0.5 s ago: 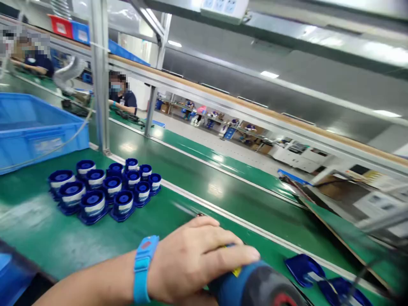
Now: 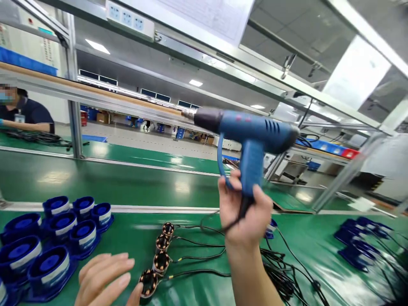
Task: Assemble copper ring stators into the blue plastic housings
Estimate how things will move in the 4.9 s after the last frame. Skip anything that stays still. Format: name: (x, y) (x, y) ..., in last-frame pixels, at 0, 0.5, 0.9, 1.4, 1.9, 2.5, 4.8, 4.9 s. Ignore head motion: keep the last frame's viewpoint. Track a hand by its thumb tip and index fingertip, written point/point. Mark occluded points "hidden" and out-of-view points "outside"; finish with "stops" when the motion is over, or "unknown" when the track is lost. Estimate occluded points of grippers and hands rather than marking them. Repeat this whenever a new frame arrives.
blue heat gun: (250, 136) (196, 116) hidden hidden hidden hidden hidden hidden
copper ring stator with cord: (161, 261) (161, 261) (161, 261) (161, 261) (165, 262) (164, 265) (161, 270) (161, 270)
copper ring stator with cord: (148, 283) (148, 283) (151, 276) (154, 291) (150, 298) stops
blue plastic housing: (102, 217) (102, 217) (102, 217) (102, 217) (102, 217) (102, 217) (119, 213) (132, 214)
left hand: (129, 271)/(126, 279) (135, 268)/(139, 266) (156, 284)/(162, 278) (152, 303)/outside (172, 259)/(174, 259) (164, 265)/(174, 275) (123, 216)/(119, 207) (132, 216)/(129, 207)
right hand: (251, 183)/(244, 172) (201, 138)/(198, 135) (174, 262)/(169, 271) (173, 276)/(172, 284) (177, 255)/(177, 263) (180, 253)/(181, 257) (184, 236)/(182, 218) (177, 240)/(175, 220)

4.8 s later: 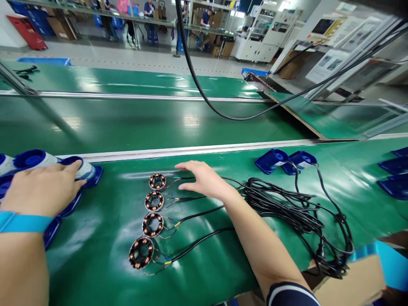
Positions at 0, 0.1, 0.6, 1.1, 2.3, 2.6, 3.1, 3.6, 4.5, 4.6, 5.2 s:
copper ring stator with cord: (157, 182) (157, 182) (166, 167) (165, 177) (200, 161) stops
copper ring stator with cord: (154, 201) (154, 201) (154, 201) (154, 201) (153, 204) (155, 193) (160, 185) (166, 191) (169, 178) (170, 180) (175, 177)
blue plastic housing: (82, 171) (100, 171) (141, 173) (166, 180) (198, 165) stops
blue plastic housing: (49, 199) (49, 199) (49, 199) (49, 199) (100, 193) (115, 191) (161, 191) (166, 194) (167, 183) (167, 185) (173, 183)
blue plastic housing: outside outside outside outside outside outside outside outside (78, 201) (87, 201) (132, 204)
left hand: (88, 175)/(83, 162) (100, 175)/(97, 161) (139, 179)/(139, 162) (154, 183)/(157, 165) (96, 194)/(99, 169) (113, 200)/(120, 163) (164, 202)/(152, 156) (169, 207)/(158, 161) unknown
right hand: (180, 187)/(176, 167) (172, 192)/(167, 170) (163, 179)/(165, 160) (166, 191)/(165, 158) (158, 214)/(141, 191) (159, 204)/(149, 184) (163, 206)/(156, 172) (162, 209)/(162, 168) (166, 189)/(169, 169) (166, 189)/(168, 171) (153, 244)/(148, 215)

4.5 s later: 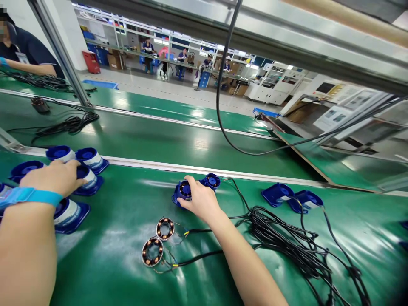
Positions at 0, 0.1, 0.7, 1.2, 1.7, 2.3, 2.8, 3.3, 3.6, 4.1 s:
copper ring stator with cord: (165, 229) (165, 229) (163, 226) (186, 215) (183, 215) (183, 214) (178, 210) (185, 213) (179, 215) (183, 214)
copper ring stator with cord: (152, 252) (152, 252) (152, 252) (152, 252) (152, 252) (152, 252) (152, 252) (152, 252) (152, 252) (154, 262)
blue plastic housing: (122, 191) (127, 193) (155, 203) (172, 213) (179, 219) (179, 218) (176, 212) (181, 217) stops
blue plastic housing: (69, 214) (69, 214) (69, 214) (69, 214) (69, 214) (69, 214) (69, 214) (66, 217) (65, 218) (107, 248)
right hand: (181, 198)/(186, 181) (181, 198)/(185, 183) (165, 244)/(164, 217) (182, 235)/(190, 205) (173, 233)/(185, 204) (185, 235)/(191, 203) (177, 231)/(180, 206) (175, 222)/(182, 206) (164, 245)/(171, 217) (145, 288)/(153, 244)

